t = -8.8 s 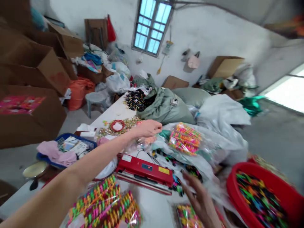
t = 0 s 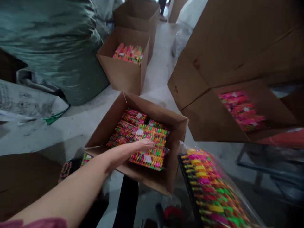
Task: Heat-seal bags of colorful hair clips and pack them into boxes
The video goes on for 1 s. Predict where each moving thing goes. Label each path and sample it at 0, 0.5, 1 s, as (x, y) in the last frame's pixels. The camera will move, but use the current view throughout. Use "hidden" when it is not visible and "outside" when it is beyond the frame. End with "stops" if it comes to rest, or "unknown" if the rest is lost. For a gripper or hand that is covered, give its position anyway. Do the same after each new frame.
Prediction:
clear bag of colorful hair clips: hidden (168, 131) (154, 129)

